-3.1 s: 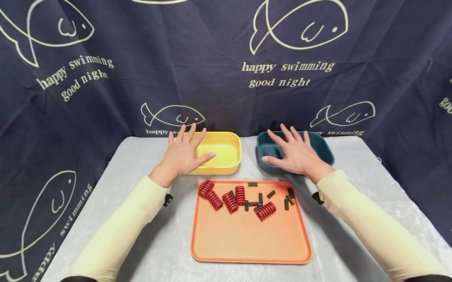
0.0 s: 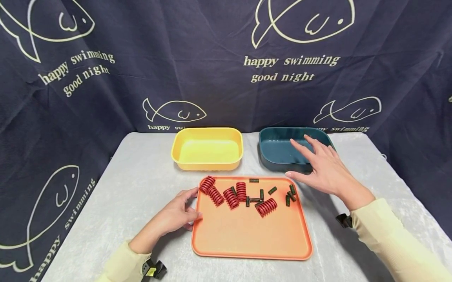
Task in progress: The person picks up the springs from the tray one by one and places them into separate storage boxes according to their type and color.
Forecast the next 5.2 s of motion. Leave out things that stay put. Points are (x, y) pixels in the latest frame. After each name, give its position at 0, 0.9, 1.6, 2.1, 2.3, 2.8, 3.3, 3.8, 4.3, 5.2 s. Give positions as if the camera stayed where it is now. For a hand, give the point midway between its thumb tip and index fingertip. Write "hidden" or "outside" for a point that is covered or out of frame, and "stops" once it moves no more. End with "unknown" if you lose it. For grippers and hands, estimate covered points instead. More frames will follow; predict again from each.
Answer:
small dark green spring: (254, 180) (254, 180) (254, 180) (254, 180) (254, 180) (254, 180) (254, 181) (253, 183) (256, 181) (280, 142)
small dark green spring: (262, 194) (262, 194) (262, 194) (262, 194) (262, 194) (262, 194) (262, 194) (260, 193) (251, 182) (251, 182)
right hand: (295, 158) (291, 172) (282, 187) (276, 186) (270, 186) (263, 184) (260, 183) (259, 183) (263, 179) (286, 142)

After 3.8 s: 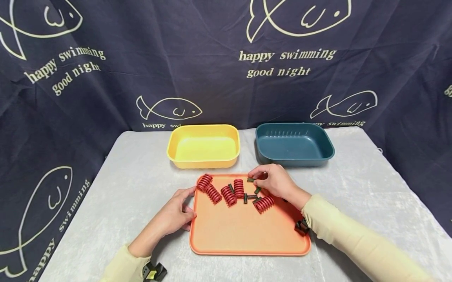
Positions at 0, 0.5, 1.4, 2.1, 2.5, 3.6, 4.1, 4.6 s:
small dark green spring: (251, 180) (254, 178) (277, 139) (286, 142) (291, 147) hidden (291, 148) (291, 148)
small dark green spring: (257, 190) (248, 181) stops
right hand: (256, 180) (260, 177) (283, 139) (292, 141) (298, 145) (279, 154) (266, 177) (264, 180)

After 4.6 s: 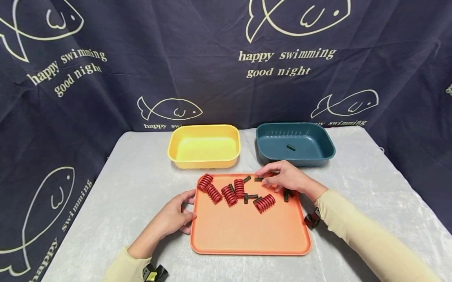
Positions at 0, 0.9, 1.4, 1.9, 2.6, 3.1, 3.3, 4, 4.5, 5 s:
small dark green spring: (258, 179) (258, 182) (261, 173) (276, 147) (280, 138) (279, 147) (279, 149) (279, 152) hidden hidden
right hand: (264, 180) (264, 183) (268, 175) (282, 148) (287, 139) (286, 145) (287, 144) (282, 141) (275, 145) (262, 162)

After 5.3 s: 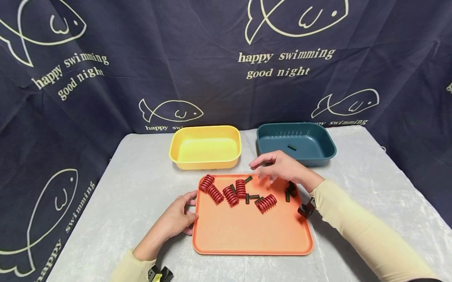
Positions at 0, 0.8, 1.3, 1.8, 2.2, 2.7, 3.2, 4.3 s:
small dark green spring: (248, 179) (248, 184) (250, 186) (251, 179) (252, 171) (267, 144) (277, 142) (278, 148)
right hand: (258, 170) (253, 180) (255, 186) (256, 180) (257, 171) (272, 144) (283, 141) (284, 145)

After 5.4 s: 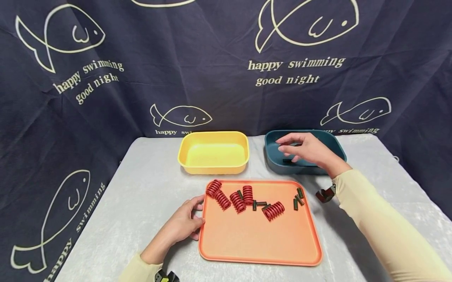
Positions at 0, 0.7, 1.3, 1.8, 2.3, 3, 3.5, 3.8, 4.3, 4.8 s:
large red spring: (213, 188) (213, 188) (213, 188) (213, 188) (215, 189) (218, 189) (222, 173) (227, 162) (224, 148) (220, 153)
right hand: (284, 146) (253, 163) (228, 178) (220, 185) (221, 189) (223, 189) (230, 173) (233, 162) (231, 149) (227, 153)

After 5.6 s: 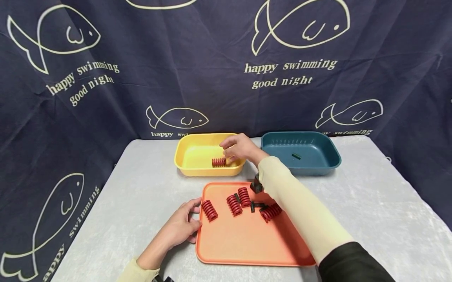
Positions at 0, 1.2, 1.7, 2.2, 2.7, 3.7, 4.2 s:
large red spring: (244, 197) (244, 197) (244, 197) (245, 197) (246, 193) (240, 167) (230, 151)
right hand: (227, 151) (245, 176) (247, 189) (246, 198) (247, 193) (243, 166) (233, 150)

